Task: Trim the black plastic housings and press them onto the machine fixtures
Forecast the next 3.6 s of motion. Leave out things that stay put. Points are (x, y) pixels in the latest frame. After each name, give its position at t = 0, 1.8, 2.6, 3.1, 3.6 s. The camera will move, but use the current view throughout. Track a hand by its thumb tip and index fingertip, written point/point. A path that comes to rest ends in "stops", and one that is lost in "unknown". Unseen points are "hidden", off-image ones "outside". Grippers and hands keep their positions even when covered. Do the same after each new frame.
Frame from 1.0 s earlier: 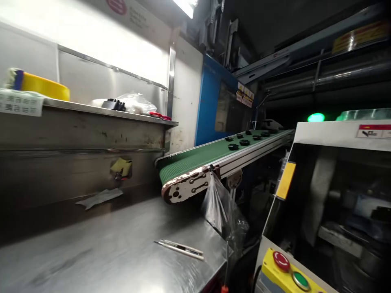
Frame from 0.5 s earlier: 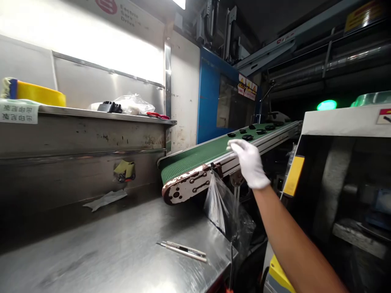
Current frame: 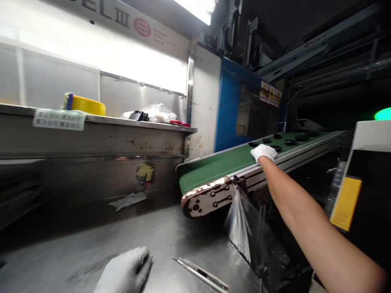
black plastic housing: (254, 144) hidden hidden (129, 258) (117, 274)
right hand: (253, 150)/(257, 151) (242, 142)/(246, 141) unknown

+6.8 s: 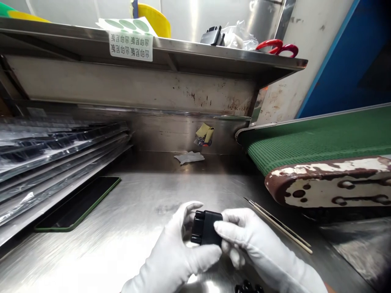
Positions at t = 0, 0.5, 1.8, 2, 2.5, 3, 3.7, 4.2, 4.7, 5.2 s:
cream utility knife: (279, 225) (279, 225) (279, 225) (255, 214) (238, 216) (253, 235) (250, 257) (240, 269) (293, 217) (265, 250)
black plastic housing: (207, 228) (203, 229) (198, 238) (194, 245) (193, 243) (200, 241) (200, 243) (208, 265) (197, 255) (204, 251)
left hand: (218, 256)/(206, 211) (215, 248)/(204, 228) (210, 262)/(208, 230) outside/(212, 230) outside/(212, 225) (203, 253)/(205, 250) (222, 272)/(205, 267) (223, 292)/(223, 279) (211, 281)/(217, 253) outside/(229, 271)
right hand: (214, 224)/(222, 240) (202, 253)/(209, 249) (257, 216)/(254, 203) (261, 214)/(262, 219) (246, 226)/(242, 226) (232, 203)/(230, 199) (207, 257)/(209, 243) (218, 250)/(215, 260) (265, 191)/(243, 189) (226, 227)/(222, 203)

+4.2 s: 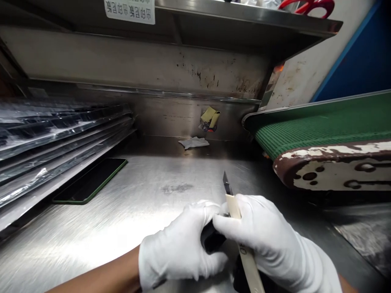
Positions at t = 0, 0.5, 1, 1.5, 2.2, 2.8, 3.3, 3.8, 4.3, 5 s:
cream utility knife: (243, 240) hidden hidden hidden (247, 202) hidden hidden (222, 199) (241, 201) (249, 200)
black plastic housing: (213, 235) (203, 226) (209, 223) (215, 226) (216, 244) (217, 250) (212, 230) (208, 219) (208, 219) (209, 210)
left hand: (227, 258)/(228, 247) (216, 248)/(222, 226) (234, 266)/(233, 241) (228, 258)/(232, 251) (223, 278)/(245, 279) (230, 292)/(239, 283) (226, 280)/(231, 239) (222, 257)/(215, 232) (230, 258)/(229, 229) (239, 237)/(226, 226)
right hand: (224, 223)/(220, 232) (277, 167)/(250, 169) (232, 202)/(228, 182) (251, 184)/(232, 180) (227, 216)/(235, 216) (236, 201)/(239, 204) (243, 183)/(236, 159) (226, 219)/(218, 207) (232, 215)/(217, 201) (224, 215)/(219, 206)

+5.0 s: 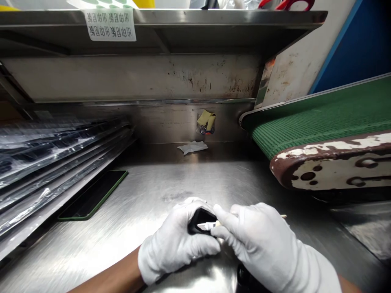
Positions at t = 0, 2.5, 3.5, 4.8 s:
cream utility knife: (219, 225) hidden hidden (243, 192)

